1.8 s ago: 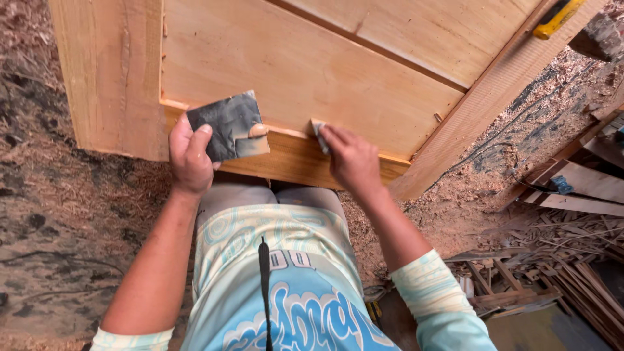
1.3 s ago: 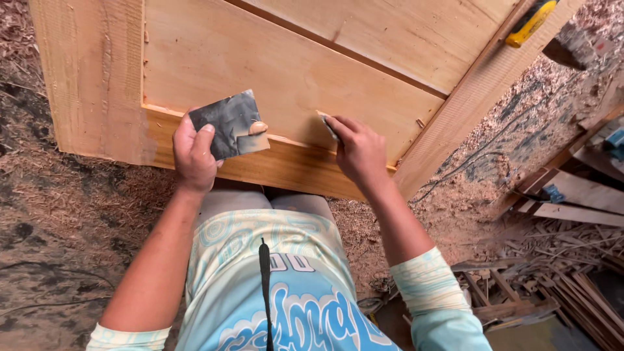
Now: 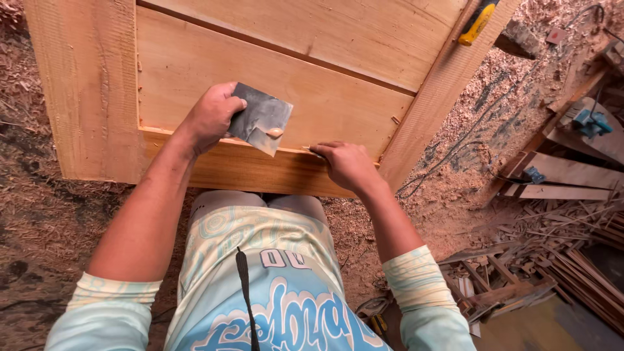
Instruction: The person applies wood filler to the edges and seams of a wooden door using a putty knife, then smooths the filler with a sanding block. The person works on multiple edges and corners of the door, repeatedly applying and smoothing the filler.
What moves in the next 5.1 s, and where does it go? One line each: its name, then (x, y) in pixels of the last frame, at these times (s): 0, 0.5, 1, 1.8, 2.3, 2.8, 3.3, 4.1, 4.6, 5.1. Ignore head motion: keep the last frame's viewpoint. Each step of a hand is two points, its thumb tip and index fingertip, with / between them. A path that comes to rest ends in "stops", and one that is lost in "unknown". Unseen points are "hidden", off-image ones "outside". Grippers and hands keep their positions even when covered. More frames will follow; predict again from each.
grey metal scraper blade smeared with filler: (258, 118) (265, 142) (282, 147) (321, 150) (297, 131) (290, 140) (302, 146) (298, 148) (313, 152) (357, 152)
dark metal scraper blade: (318, 154) (335, 147) (357, 145) (351, 165) (335, 158) (359, 151) (375, 153) (362, 157) (366, 166) (408, 160)
left hand: (243, 104)/(252, 104) (251, 132)/(261, 128) (269, 135)/(278, 131) (311, 137)/(320, 130) (284, 129)/(291, 121) (277, 137)/(283, 131) (289, 144)/(293, 138) (285, 147)/(291, 139) (302, 149)/(308, 140) (345, 150)/(349, 146)
right hand: (330, 157)/(313, 147) (348, 154)/(335, 142) (367, 149)/(352, 136) (362, 172)/(346, 158) (347, 164)/(333, 154) (367, 156)/(357, 145) (380, 155)/(367, 149) (368, 157)/(355, 152) (376, 171)/(361, 159) (409, 163)/(410, 152)

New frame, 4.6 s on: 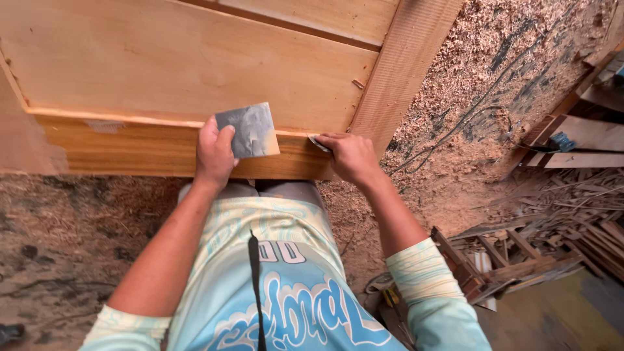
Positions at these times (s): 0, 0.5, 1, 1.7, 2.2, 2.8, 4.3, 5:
grey metal scraper blade smeared with filler: (247, 132) (304, 129) (303, 112) (279, 103) (261, 134) (243, 158) (235, 152) (151, 211)
dark metal scraper blade: (321, 145) (363, 136) (361, 167) (330, 161) (342, 125) (347, 142) (277, 171) (22, 115)
left hand: (231, 129)/(239, 118) (288, 127)/(294, 122) (289, 107)/(298, 98) (265, 96)/(276, 91) (244, 126)/(256, 118) (228, 147)/(239, 135) (216, 148)/(222, 140) (142, 223)/(142, 221)
right hand: (334, 151)/(315, 137) (364, 140)/(367, 125) (354, 170)/(353, 152) (341, 171)/(329, 153) (352, 132)/(344, 122) (347, 138)/(342, 135) (277, 180)/(269, 163) (20, 106)/(20, 115)

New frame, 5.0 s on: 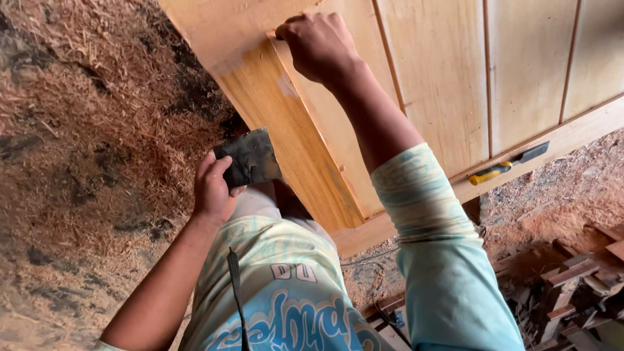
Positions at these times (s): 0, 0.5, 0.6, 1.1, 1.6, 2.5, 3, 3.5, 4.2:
grey metal scraper blade smeared with filler: (248, 158) (274, 178) (281, 180) (300, 193) (310, 205) (366, 219) (355, 210) (338, 189) (273, 172)
dark metal scraper blade: (282, 36) (301, 90) (308, 103) (338, 165) (358, 206) (402, 256) (412, 256) (370, 221) (285, 59)
left hand: (228, 159)/(231, 157) (256, 177)/(261, 174) (262, 179)/(268, 176) (284, 191)/(285, 188) (296, 205)/(299, 201) (350, 213)/(354, 213) (340, 202)/(343, 201) (322, 178)/(331, 176) (254, 164)/(265, 154)
right hand: (296, 36)/(276, 33) (325, 88)/(299, 88) (333, 102)/(306, 102) (350, 166)/(335, 165) (367, 206)/(357, 200) (408, 263)/(405, 256) (426, 266)/(420, 259) (371, 215)/(374, 206) (287, 58)/(285, 58)

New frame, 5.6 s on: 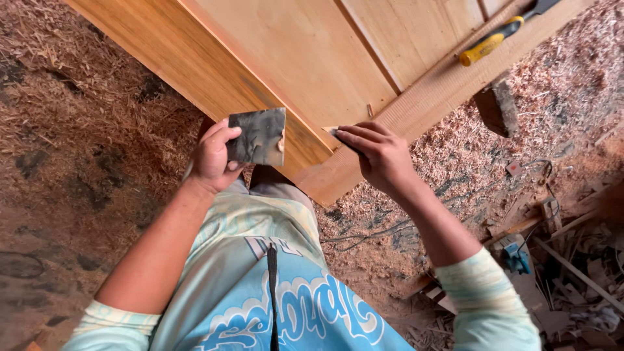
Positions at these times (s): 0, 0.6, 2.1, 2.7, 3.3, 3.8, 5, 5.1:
grey metal scraper blade smeared with filler: (255, 137) (305, 132) (274, 144) (283, 179) (281, 178) (291, 174) (300, 154) (301, 157)
dark metal scraper blade: (345, 142) (388, 174) (346, 145) (341, 158) (329, 137) (346, 155) (365, 106) (358, 108)
left hand: (237, 131)/(247, 126) (285, 120)/(292, 117) (262, 152)/(263, 148) (273, 188)/(273, 182) (272, 185)/(270, 180) (279, 181)/(280, 174) (289, 161)/(290, 155) (290, 164)/(290, 159)
right hand: (359, 145)/(339, 134) (390, 178)/(386, 164) (350, 136)/(334, 148) (347, 154)/(334, 155) (335, 130)/(319, 138) (345, 158)/(334, 154) (369, 108)/(360, 94) (369, 106)/(356, 99)

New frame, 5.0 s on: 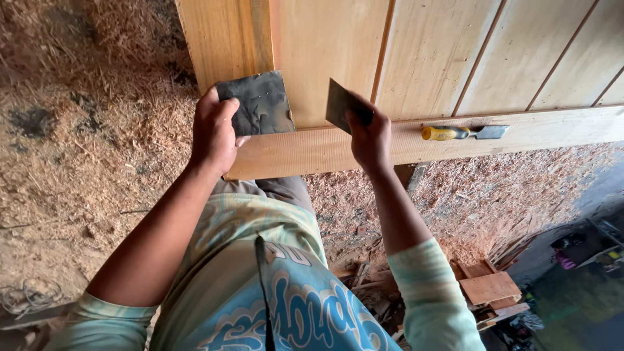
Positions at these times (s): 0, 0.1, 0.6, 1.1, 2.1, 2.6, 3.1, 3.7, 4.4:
grey metal scraper blade smeared with filler: (254, 104) (253, 109) (273, 111) (235, 91) (229, 100) (263, 122) (336, 123) (367, 153) (284, 77)
dark metal scraper blade: (347, 108) (341, 106) (311, 119) (303, 126) (312, 129) (331, 103) (383, 179) (368, 199) (350, 127)
left hand: (236, 102)/(242, 97) (234, 106)/(239, 102) (255, 100)/(265, 95) (217, 87)/(222, 83) (209, 98)/(214, 76) (245, 119)/(246, 116) (318, 115)/(319, 113) (361, 139)/(367, 138) (265, 68)/(270, 65)
right hand: (350, 113)/(350, 93) (353, 111)/(346, 95) (330, 124)/(305, 113) (317, 125)/(301, 122) (310, 125)/(296, 119) (336, 109)/(326, 92) (389, 184)/(386, 172) (380, 185)/(375, 190) (351, 128)/(342, 118)

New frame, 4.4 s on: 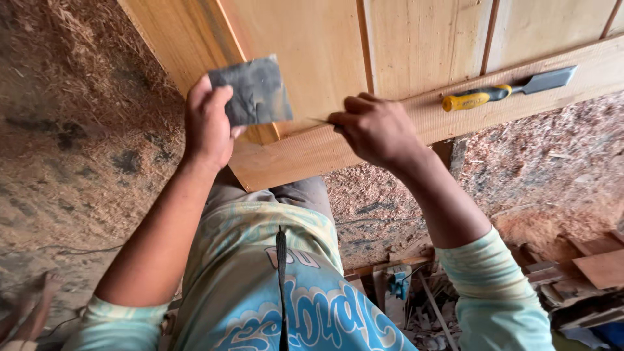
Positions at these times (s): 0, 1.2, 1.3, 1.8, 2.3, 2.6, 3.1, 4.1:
grey metal scraper blade smeared with filler: (251, 92) (234, 142) (234, 152) (355, 202) (479, 287) (528, 270) outside outside
dark metal scraper blade: (332, 124) (306, 140) (299, 165) (428, 229) (508, 283) (553, 289) (621, 300) outside
left hand: (229, 88)/(232, 85) (217, 142)/(223, 148) (213, 143)/(219, 130) (337, 202)/(341, 195) (478, 275)/(489, 275) (534, 259)/(536, 261) outside outside
right hand: (333, 126)/(323, 116) (313, 142)/(305, 140) (305, 153)/(301, 151) (428, 219)/(425, 207) (538, 291)/(519, 268) (579, 291)/(571, 281) outside outside

